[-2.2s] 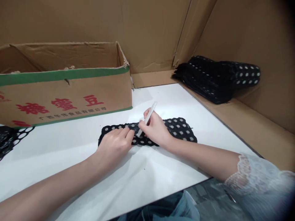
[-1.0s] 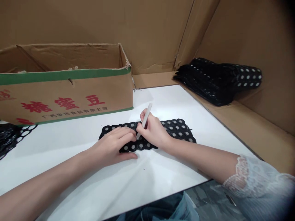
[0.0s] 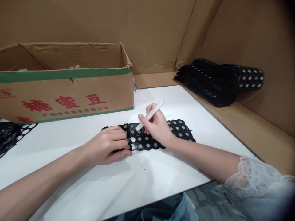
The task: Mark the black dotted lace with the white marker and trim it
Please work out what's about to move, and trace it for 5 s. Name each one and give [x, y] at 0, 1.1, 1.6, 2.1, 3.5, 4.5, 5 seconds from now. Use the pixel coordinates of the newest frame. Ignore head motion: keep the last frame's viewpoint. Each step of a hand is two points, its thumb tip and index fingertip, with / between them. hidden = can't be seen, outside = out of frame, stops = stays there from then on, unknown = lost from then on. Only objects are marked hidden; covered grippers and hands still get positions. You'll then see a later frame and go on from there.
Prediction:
black dotted lace strip: [145, 138] [141, 138] [141, 139] [141, 138] [139, 135] [137, 136] [140, 137]
white marker: [150, 115] [154, 119] [153, 123] [153, 123] [155, 117] [150, 126] [153, 119]
left hand: [129, 152]/[127, 153] [125, 129]/[126, 126] [120, 129]/[125, 129] [126, 129]/[126, 126] [125, 123]/[118, 129] [127, 130]/[130, 128] [131, 137]/[133, 129]
right hand: [141, 117]/[148, 117] [142, 115]/[143, 123] [140, 119]/[143, 126] [139, 120]/[144, 127] [140, 117]/[145, 124] [136, 120]/[141, 126] [140, 118]/[147, 125]

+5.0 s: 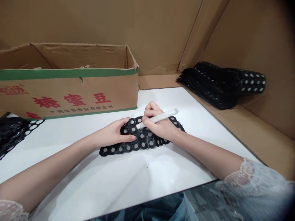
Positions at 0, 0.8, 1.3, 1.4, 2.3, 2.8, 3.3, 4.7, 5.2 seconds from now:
white marker: [157, 118] [162, 115] [158, 118] [160, 118] [158, 123] [158, 126] [158, 124] [157, 119] [154, 126]
left hand: [135, 135]/[136, 128] [129, 130]/[132, 131] [127, 133]/[130, 134] [126, 133]/[130, 133] [132, 126]/[128, 130] [126, 126]/[127, 129] [134, 125]/[131, 131] [134, 128]/[133, 131] [136, 126]/[134, 129]
right hand: [144, 118]/[151, 124] [149, 111]/[153, 121] [146, 115]/[151, 125] [148, 114]/[153, 123] [142, 120]/[150, 128] stops

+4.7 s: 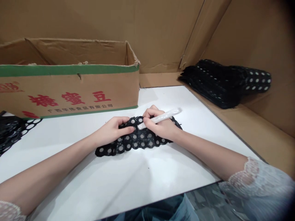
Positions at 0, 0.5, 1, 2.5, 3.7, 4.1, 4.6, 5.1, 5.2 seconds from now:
black dotted lace strip: [140, 134] [141, 132] [138, 131] [137, 126] stops
white marker: [159, 118] [156, 125] [155, 122] [154, 124] [153, 121] stops
left hand: [136, 128]/[134, 131] [137, 126]/[135, 129] [134, 125]/[134, 126] [135, 132]/[131, 120] [135, 135]/[128, 143] [135, 136]/[128, 142] [135, 134]/[128, 142] [132, 136]/[132, 138] [132, 137]/[130, 140]
right hand: [145, 120]/[149, 124] [144, 120]/[147, 124] [142, 125]/[150, 131] [142, 124]/[145, 125] [146, 127]/[150, 124] [146, 125]/[150, 123] [144, 129]/[146, 126] [146, 128]/[149, 126] [146, 129]/[149, 126]

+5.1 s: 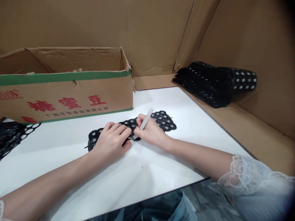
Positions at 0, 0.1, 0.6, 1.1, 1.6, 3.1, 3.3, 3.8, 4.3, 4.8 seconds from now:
black dotted lace strip: [131, 126] [131, 127] [133, 130] [132, 130] [133, 133] [140, 135] [140, 133] [137, 133] stops
white marker: [144, 123] [144, 123] [152, 111] [149, 115] [148, 115] [150, 111] [153, 109] [155, 114] [156, 110] [154, 115]
left hand: [126, 137]/[126, 139] [126, 138]/[124, 141] [128, 139]/[125, 141] [129, 139]/[128, 121] [115, 118]/[116, 113] [138, 120]/[137, 126] [136, 122]/[136, 124] [135, 121]/[134, 124] stops
right hand: [139, 129]/[141, 127] [139, 130]/[141, 127] [142, 110]/[146, 113] [138, 116]/[142, 123] [137, 116]/[145, 123] [142, 115]/[146, 119] [144, 113]/[149, 119] [143, 116]/[148, 119] [145, 113]/[148, 117] [143, 115]/[146, 119]

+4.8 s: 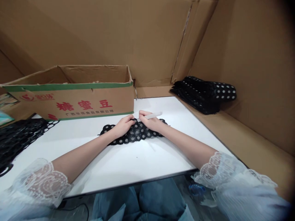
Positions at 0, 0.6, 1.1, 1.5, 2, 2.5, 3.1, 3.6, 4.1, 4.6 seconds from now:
black dotted lace strip: [135, 131] [136, 128] [135, 131] [134, 130] [137, 129] [135, 133] [136, 130] [137, 129] [138, 123] [137, 121]
white marker: [150, 117] [152, 111] [151, 114] [149, 119] [152, 117] [153, 119] [153, 122] [154, 114] [152, 117] [150, 118]
left hand: [135, 121]/[133, 123] [133, 119]/[131, 121] [136, 124]/[136, 125] [135, 122]/[137, 123] [139, 123]/[136, 123] [138, 130]/[132, 129] [138, 127]/[137, 127] [139, 137]/[136, 127] [140, 132]/[133, 133] [138, 130]/[133, 134]
right hand: [141, 116]/[143, 119] [142, 113]/[147, 117] [141, 115]/[146, 118] [139, 118]/[141, 121] [142, 120]/[147, 126] [142, 122]/[146, 127] [141, 122]/[145, 126] [144, 117]/[148, 117] [142, 120]/[147, 122] [143, 122]/[146, 124]

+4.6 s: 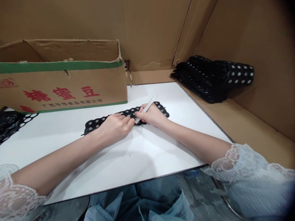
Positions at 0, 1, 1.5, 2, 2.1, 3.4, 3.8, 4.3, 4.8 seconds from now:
black dotted lace strip: [130, 113] [128, 112] [131, 115] [131, 119] [131, 120] [130, 125] [129, 127] [128, 127] [128, 125]
white marker: [146, 109] [146, 109] [148, 107] [152, 101] [151, 101] [153, 104] [151, 105] [151, 102] [143, 103]
left hand: [131, 124]/[126, 128] [133, 127]/[127, 125] [129, 125]/[128, 124] [131, 125]/[133, 117] [132, 125]/[132, 117] [125, 115]/[130, 113] [133, 114]/[128, 120] stops
right hand: [137, 114]/[141, 116] [136, 112]/[141, 114] [137, 110]/[142, 114] [143, 96]/[144, 104] [142, 98]/[143, 105] [142, 104]/[143, 111] [139, 104]/[143, 111] [140, 101]/[143, 109] [135, 103]/[137, 105]

